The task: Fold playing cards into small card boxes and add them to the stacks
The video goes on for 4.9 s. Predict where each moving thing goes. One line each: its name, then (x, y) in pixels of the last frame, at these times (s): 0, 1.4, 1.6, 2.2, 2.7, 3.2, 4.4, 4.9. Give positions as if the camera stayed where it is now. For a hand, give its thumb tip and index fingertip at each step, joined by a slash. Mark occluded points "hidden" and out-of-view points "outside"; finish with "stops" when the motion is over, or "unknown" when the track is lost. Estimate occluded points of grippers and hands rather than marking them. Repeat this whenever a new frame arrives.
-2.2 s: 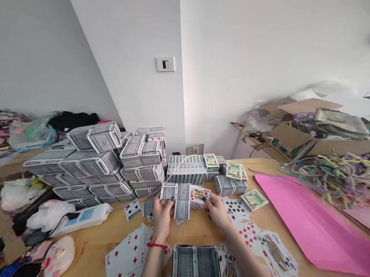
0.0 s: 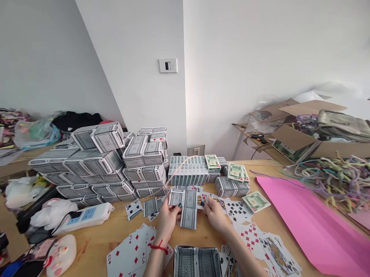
interlocked folded grey-backed cards: (186, 205) (188, 211) (188, 212) (184, 212) (184, 211) (183, 212) (187, 213) (186, 213)
left hand: (182, 205)/(174, 192) (182, 208)/(179, 201) (180, 208)/(177, 202) (178, 208)/(175, 201) (177, 208)/(174, 200) (176, 208)/(173, 201) (181, 208)/(176, 203) (181, 208)/(176, 203)

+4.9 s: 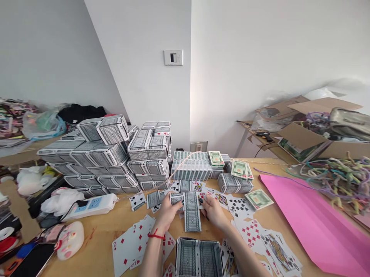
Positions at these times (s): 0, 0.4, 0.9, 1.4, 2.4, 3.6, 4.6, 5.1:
interlocked folded grey-backed cards: (188, 207) (189, 208) (189, 208) (189, 207) (189, 205) (191, 208) (191, 204) (188, 199)

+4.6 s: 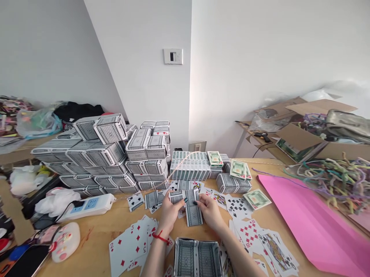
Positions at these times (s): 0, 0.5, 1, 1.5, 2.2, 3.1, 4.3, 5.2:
interlocked folded grey-backed cards: (190, 205) (187, 199) (189, 203) (187, 200) (184, 196) (184, 194) (179, 189) (176, 187)
black spade face card: hidden hidden hidden hidden (197, 188) (199, 191) (205, 194) (198, 195)
left hand: (185, 200)/(179, 195) (181, 197)/(177, 189) (181, 201)/(182, 191) (178, 197)/(177, 190) (174, 195)/(172, 187) (175, 194)/(173, 185) (172, 196)/(170, 191) (170, 195)/(168, 192)
right hand: (195, 201)/(194, 204) (199, 196)/(195, 199) (206, 191)/(200, 197) (201, 202)/(196, 188) (200, 198)/(201, 184) (205, 199)/(202, 189) (213, 203)/(218, 221) (202, 207)/(209, 220)

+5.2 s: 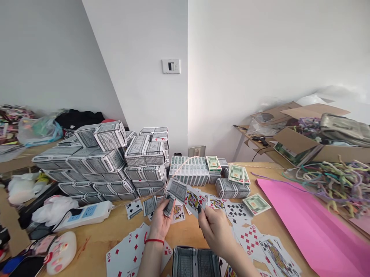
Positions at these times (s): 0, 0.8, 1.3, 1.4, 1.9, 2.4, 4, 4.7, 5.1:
interlocked folded grey-backed cards: (175, 193) (178, 195) (175, 205) (174, 209) (177, 209) (178, 209) stops
black spade face card: (196, 201) (207, 199) (204, 203) (202, 205) stops
left hand: (169, 201)/(167, 198) (172, 199)/(168, 191) (174, 208)/(174, 205) (173, 209)/(172, 205) (178, 209)/(177, 202) (177, 208)/(176, 201) (185, 210)/(183, 203) stops
right hand: (200, 213)/(208, 226) (208, 201)/(209, 213) (207, 204)/(210, 211) (205, 205)/(209, 213) (203, 208)/(207, 213) (203, 208)/(210, 214) (197, 206)/(199, 210) stops

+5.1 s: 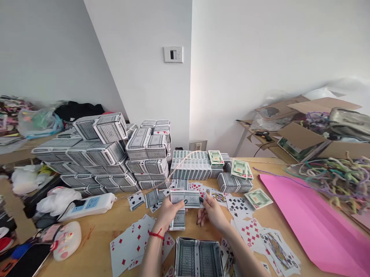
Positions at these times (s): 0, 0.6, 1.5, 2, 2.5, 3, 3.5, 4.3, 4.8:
interlocked folded grey-backed cards: (182, 202) (191, 197) (184, 198) (182, 198) (182, 198) (182, 198) (181, 197) (182, 197) (179, 197)
black spade face card: (202, 200) (213, 204) (203, 199) stops
left hand: (186, 201)/(185, 195) (187, 199)/(185, 187) (185, 204)/(184, 195) (183, 203)/(183, 195) (184, 203)/(183, 194) (183, 201)/(182, 193) stops
right hand: (200, 198)/(201, 202) (217, 190)/(208, 198) (204, 198)/(206, 203) (206, 196)/(209, 204) (206, 197)/(210, 204) (207, 197)/(209, 202) (206, 195)/(207, 202) (205, 194)/(206, 200) (208, 194)/(206, 198)

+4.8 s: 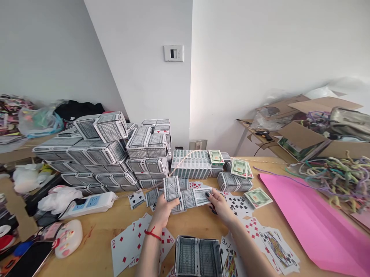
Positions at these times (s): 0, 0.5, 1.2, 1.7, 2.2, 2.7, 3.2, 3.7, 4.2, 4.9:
interlocked folded grey-backed cards: (179, 196) (182, 197) (184, 196) (184, 197) (185, 196) (185, 195) (189, 190) (187, 195) (184, 198) (185, 200)
left hand: (181, 199)/(180, 191) (183, 198)/(184, 191) (187, 198)/(185, 192) (187, 198)/(185, 191) (187, 199)/(185, 191) (189, 200)/(188, 191) (186, 196)/(174, 177) (182, 199)/(185, 191) (188, 198)/(187, 193) (188, 200)/(188, 196)
right hand: (207, 193)/(206, 197) (203, 195)/(205, 202) (201, 196)/(202, 202) (199, 198)/(201, 203) (200, 199)/(202, 204) (203, 194)/(203, 200) (207, 196)/(207, 190) (203, 195)/(202, 188) (201, 195)/(198, 197) (202, 199)/(199, 197)

